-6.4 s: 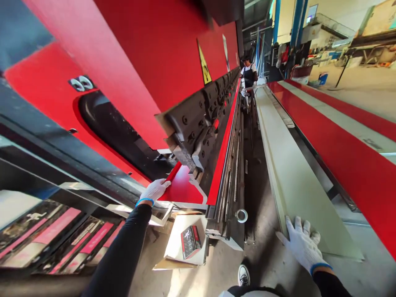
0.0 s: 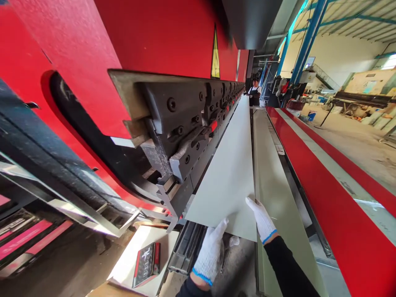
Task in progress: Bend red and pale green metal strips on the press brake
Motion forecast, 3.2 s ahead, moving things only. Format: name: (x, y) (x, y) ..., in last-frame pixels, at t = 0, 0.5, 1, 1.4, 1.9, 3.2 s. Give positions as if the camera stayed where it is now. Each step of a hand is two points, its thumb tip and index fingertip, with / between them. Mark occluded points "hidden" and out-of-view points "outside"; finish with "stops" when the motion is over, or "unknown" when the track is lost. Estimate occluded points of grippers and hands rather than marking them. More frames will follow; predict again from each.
left hand: (228, 219)/(225, 208) (224, 211)/(222, 204) (225, 212)/(222, 205) (224, 211)/(222, 204) (224, 211)/(217, 202) unknown
right hand: (245, 196)/(244, 195) (252, 190)/(247, 190) (250, 199)/(246, 194) (249, 198)/(246, 197) (250, 198)/(250, 198) (255, 190)/(256, 186)

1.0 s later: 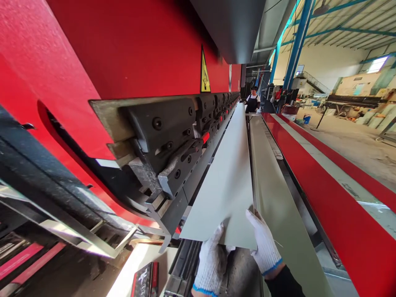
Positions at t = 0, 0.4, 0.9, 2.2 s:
right hand: (248, 210)/(244, 204) (247, 209)/(245, 207) (248, 209)/(248, 209) (251, 200)/(253, 196)

